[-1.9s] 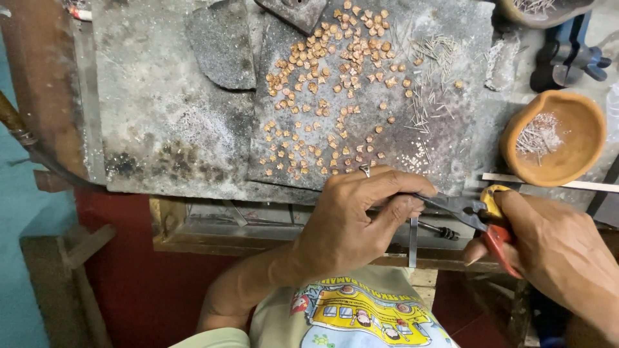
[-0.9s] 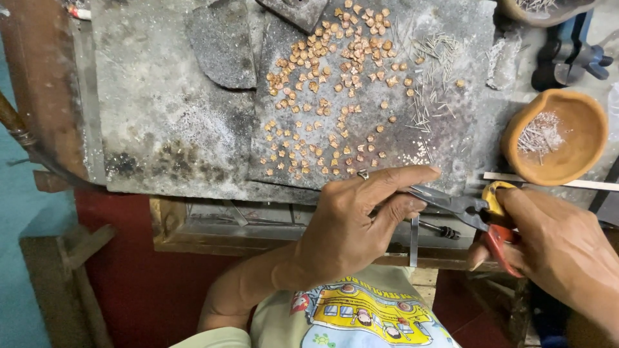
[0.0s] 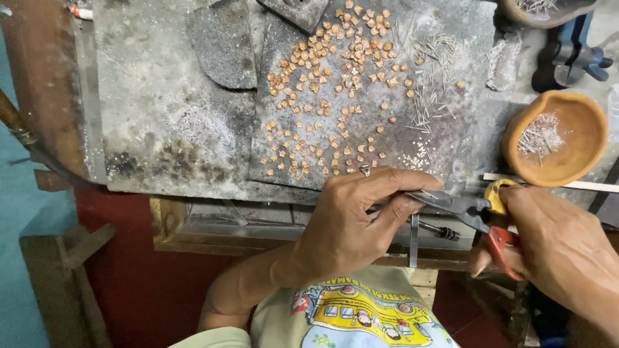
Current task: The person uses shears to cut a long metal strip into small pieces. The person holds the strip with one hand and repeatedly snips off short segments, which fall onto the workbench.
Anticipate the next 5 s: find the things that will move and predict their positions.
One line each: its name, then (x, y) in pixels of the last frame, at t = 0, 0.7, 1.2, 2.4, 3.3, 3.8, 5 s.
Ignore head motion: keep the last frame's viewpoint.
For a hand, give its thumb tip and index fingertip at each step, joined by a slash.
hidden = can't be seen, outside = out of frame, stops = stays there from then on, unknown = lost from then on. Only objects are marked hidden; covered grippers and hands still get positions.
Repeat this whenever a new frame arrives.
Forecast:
right hand: (480, 240)/(513, 229) (469, 251)/(517, 226) (476, 245)/(513, 232) (472, 249)/(521, 229) (475, 247)/(517, 226) (470, 250)/(518, 228) (482, 237)/(498, 230)

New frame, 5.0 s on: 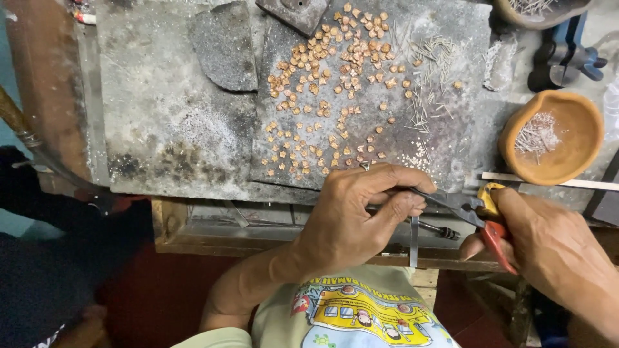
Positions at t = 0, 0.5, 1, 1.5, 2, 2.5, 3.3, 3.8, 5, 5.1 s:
left hand: (416, 196)/(429, 192) (416, 198)/(431, 181) (414, 199)/(430, 183) (417, 195)/(430, 194) (412, 203)/(434, 162) (418, 203)/(429, 164) (418, 198)/(431, 184) (418, 203)/(434, 176) (420, 199)/(433, 192) (417, 201)/(434, 184)
right hand: (481, 236)/(497, 229) (479, 242)/(512, 226) (474, 240)/(512, 227) (481, 230)/(502, 232) (479, 244)/(511, 227) (468, 251)/(512, 225) (474, 238)/(510, 230) (471, 247)/(506, 233) (478, 235)/(504, 231) (472, 245)/(509, 225)

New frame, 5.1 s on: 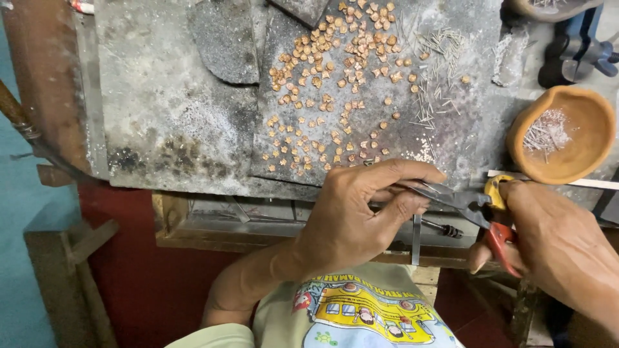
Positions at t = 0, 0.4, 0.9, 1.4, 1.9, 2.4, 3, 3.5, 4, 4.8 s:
shears with red and yellow handles: (474, 205) (475, 208) (474, 209) (473, 205) (476, 208) (470, 209) (491, 199) (471, 211) stops
thin metal strip: (422, 187) (422, 187) (420, 187) (417, 188) (420, 188) (401, 185) (377, 182) (407, 193) (409, 192) hidden
left hand: (422, 199)/(439, 182) (420, 197)/(437, 182) (422, 201)/(441, 189) (419, 197)/(437, 167) (425, 202)/(436, 173) (421, 196)/(433, 191) (398, 191)/(407, 146) (417, 204)/(430, 162) (419, 203)/(432, 163) (420, 202)/(434, 197)
right hand: (476, 244)/(515, 224) (471, 250)/(522, 225) (474, 245)/(507, 234) (481, 238)/(513, 227) (470, 250)/(514, 221) (472, 242)/(512, 230) (500, 238)/(503, 242) (478, 239)/(514, 233) (471, 252)/(521, 231) (480, 242)/(504, 234)

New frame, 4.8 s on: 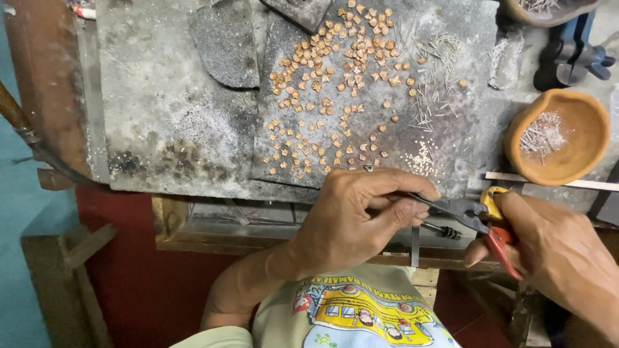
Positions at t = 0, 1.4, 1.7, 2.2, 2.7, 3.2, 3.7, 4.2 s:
shears with red and yellow handles: (470, 214) (472, 214) (467, 209) (469, 212) (468, 212) (468, 215) (462, 196) (516, 225)
left hand: (421, 203)/(434, 199) (423, 210)/(437, 185) (421, 200)/(433, 191) (413, 204)/(428, 159) (416, 205)/(430, 162) (410, 202)/(431, 198) (403, 196)/(410, 143) (385, 213)/(388, 180)
right hand: (480, 244)/(503, 236) (470, 252)/(510, 234) (481, 239)/(501, 232) (477, 240)/(510, 237) (467, 252)/(513, 234) (465, 256)/(513, 233) (474, 231)/(507, 225) (491, 265)/(529, 263)

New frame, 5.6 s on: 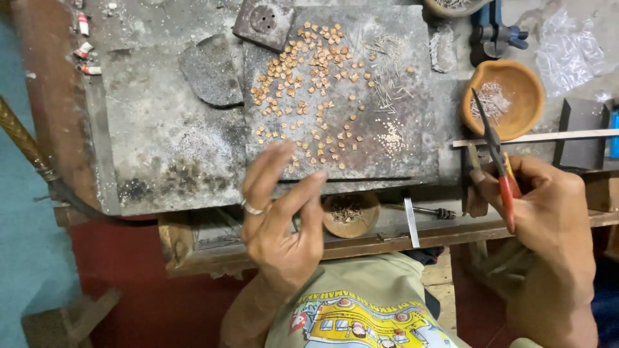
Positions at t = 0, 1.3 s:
shears with red and yellow handles: (498, 159) (564, 117)
left hand: (312, 184)/(320, 175) outside
right hand: (473, 178)/(482, 180) (344, 258)/(341, 246)

